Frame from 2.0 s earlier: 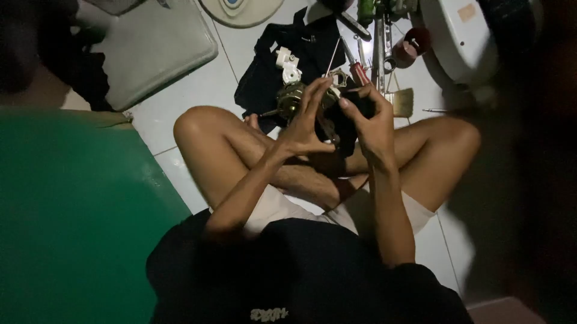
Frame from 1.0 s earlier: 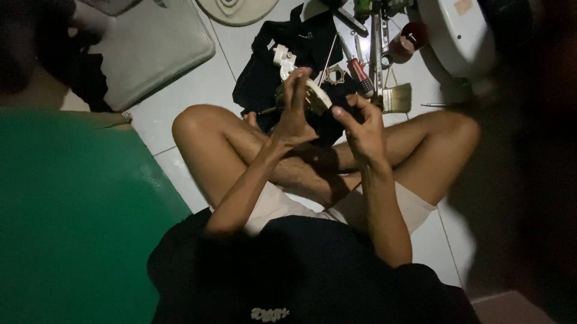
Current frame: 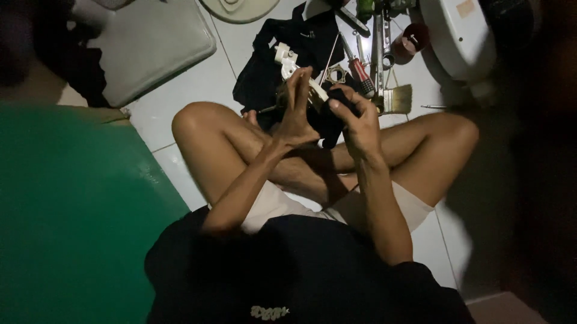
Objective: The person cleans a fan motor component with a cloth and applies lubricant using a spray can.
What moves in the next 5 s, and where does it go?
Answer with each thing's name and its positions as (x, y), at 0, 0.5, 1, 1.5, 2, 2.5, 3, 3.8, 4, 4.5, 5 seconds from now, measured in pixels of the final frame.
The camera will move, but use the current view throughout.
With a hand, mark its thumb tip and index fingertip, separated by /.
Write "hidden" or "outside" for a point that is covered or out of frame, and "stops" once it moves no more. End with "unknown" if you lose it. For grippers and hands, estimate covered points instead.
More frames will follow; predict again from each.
round white plastic fan motor cover: (315, 94) (322, 97) (324, 99) (325, 100) (325, 103) (323, 102) (324, 100) (324, 103) (317, 93) stops
small black cleaning cloth: (334, 113) (342, 116) (341, 121) (343, 123) (344, 123) (340, 121) (342, 118) (341, 119) (338, 123) (347, 123) (334, 129)
left hand: (335, 139)/(311, 72) (333, 118)/(324, 77) (342, 126)/(326, 80) (333, 140)/(329, 87) (331, 117)/(327, 83) (328, 106)/(324, 80) (326, 116)/(322, 81) (323, 130)/(320, 85) (318, 106)/(302, 62) (331, 117)/(302, 55) (327, 116)/(305, 58)
right hand: (329, 105)/(338, 110) (331, 111)/(344, 118) (336, 115)/(346, 122) (335, 116)/(353, 121) (334, 117)/(346, 121) (331, 117)/(345, 124) (331, 110)/(346, 114) (332, 117)/(346, 123) (339, 119)/(349, 123) (349, 118)/(355, 106) (336, 116)/(349, 116)

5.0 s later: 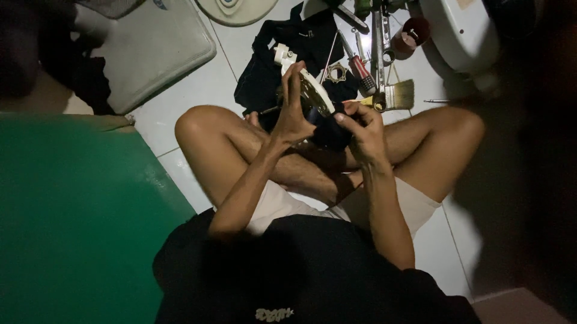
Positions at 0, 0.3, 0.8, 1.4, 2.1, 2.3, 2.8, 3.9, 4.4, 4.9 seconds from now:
round white plastic fan motor cover: (316, 95) (316, 95) (316, 95) (318, 94) (325, 94) (327, 93) (328, 89) (315, 98) stops
small black cleaning cloth: (333, 131) (333, 131) (332, 128) (333, 128) (338, 124) (340, 120) (343, 120) (337, 133) (332, 132) (330, 123)
left hand: (326, 118)/(301, 62) (318, 116)/(302, 63) (334, 117)/(300, 64) (322, 117)/(304, 64) (331, 116)/(326, 75) (313, 117)/(328, 82) (321, 126)/(313, 66) (292, 77)/(328, 79) (291, 83)/(319, 78) (295, 77)/(319, 79)
right hand: (335, 118)/(348, 117) (335, 119)/(347, 121) (339, 126)/(351, 125) (333, 120)/(341, 119) (338, 112)/(349, 117) (338, 104)/(348, 106) (348, 107)/(354, 104) (330, 122)/(334, 120) (326, 123)/(331, 121) (322, 116)/(327, 111)

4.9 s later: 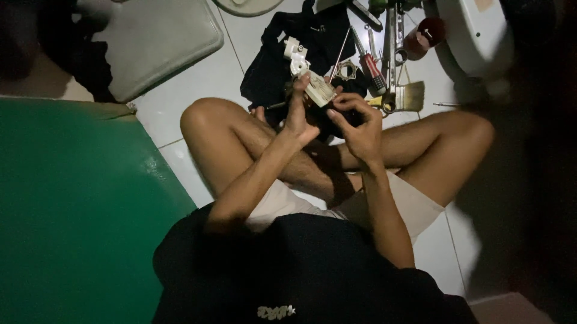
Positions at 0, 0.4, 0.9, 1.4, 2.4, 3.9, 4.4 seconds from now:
small black cleaning cloth: (335, 121) (332, 122) (329, 123) (327, 124) (329, 123) (332, 119) (350, 119)
left hand: (302, 72)/(325, 75) (307, 80)/(320, 75) (306, 80)/(311, 70) (304, 83)/(308, 70) (314, 81)/(310, 66) (317, 84)/(316, 72) (293, 75)/(322, 69)
right hand: (328, 113)/(333, 108) (328, 116)/(334, 111) (327, 116)/(332, 111) (323, 114)/(329, 111) (332, 117)/(335, 111) (321, 108)/(328, 105) (332, 124)/(350, 98)

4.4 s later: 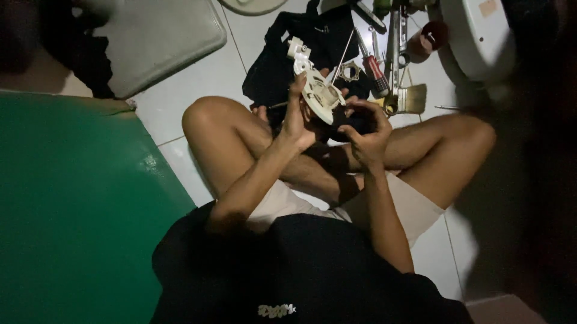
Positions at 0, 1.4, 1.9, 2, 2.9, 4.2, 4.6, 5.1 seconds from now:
round white plastic fan motor cover: (321, 97) (315, 86) (313, 86) (311, 82) (317, 92) stops
small black cleaning cloth: (353, 121) (333, 118) (331, 118) (330, 115) (334, 124) (333, 123) (329, 119) (342, 115)
left hand: (297, 75)/(326, 70) (327, 85)/(319, 67) (327, 84)/(319, 67) (323, 82)/(313, 63) (317, 78)/(313, 65) (324, 80)/(310, 64) (320, 76)/(306, 59) (304, 71)/(306, 63)
right hand: (335, 126)/(354, 100) (331, 111)/(336, 110) (327, 106)/(331, 107) (326, 109)/(330, 110) (334, 118)/(335, 115) (332, 114)/(338, 114) (330, 111)/(336, 112) (345, 111)/(349, 109)

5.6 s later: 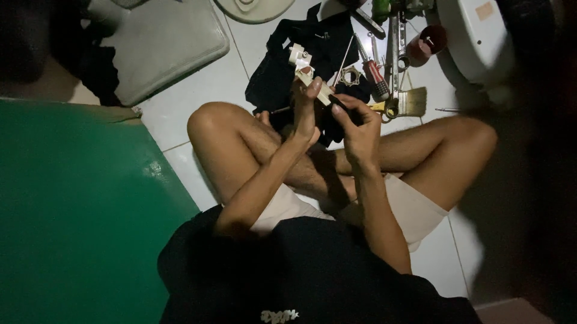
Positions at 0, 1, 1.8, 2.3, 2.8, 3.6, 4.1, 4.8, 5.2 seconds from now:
small black cleaning cloth: (333, 121) (333, 123) (332, 128) (332, 122) (328, 119) (331, 125) (332, 128) (366, 141) (344, 125)
left hand: (315, 81)/(307, 70) (327, 88)/(307, 67) (322, 80)/(319, 66) (330, 90)/(314, 67) (314, 83)/(313, 66) (296, 75)/(313, 75) (291, 70)/(315, 75) (338, 109)/(321, 55) (344, 123)/(319, 60)
right hand: (334, 108)/(338, 108) (330, 109)/(336, 110) (334, 118)/(344, 118) (333, 109)/(339, 113) (323, 105)/(329, 108) (328, 118)/(339, 118) (329, 124)/(342, 124) (377, 125)/(385, 116) (336, 115)/(338, 103)

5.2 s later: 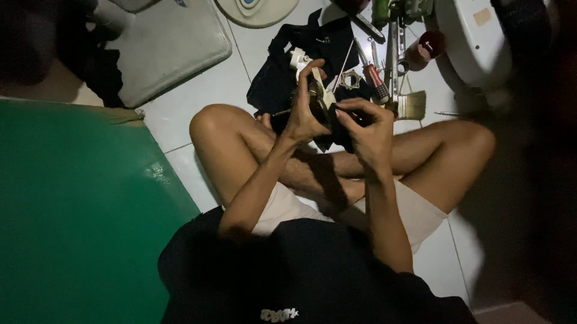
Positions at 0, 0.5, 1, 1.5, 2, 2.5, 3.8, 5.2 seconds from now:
round white plastic fan motor cover: (322, 95) (319, 94) (320, 95) (319, 96) (324, 97) (312, 136) (286, 111) (299, 126)
small black cleaning cloth: (344, 126) (339, 120) (345, 128) (346, 124) (352, 122) (365, 120) (343, 117) (353, 121)
left hand: (344, 124)/(320, 62) (342, 103)/(315, 63) (345, 115)/(314, 58) (347, 115)/(313, 61) (345, 122)/(320, 60) (290, 152)/(347, 113) (274, 124)/(330, 84) (262, 130)/(320, 78)
right hand: (336, 116)/(338, 105) (334, 105)/(337, 105) (345, 113)/(347, 112) (339, 115)/(341, 106) (356, 100)/(351, 95) (385, 94)/(374, 96) (343, 108)/(348, 98) (359, 109)/(355, 103)

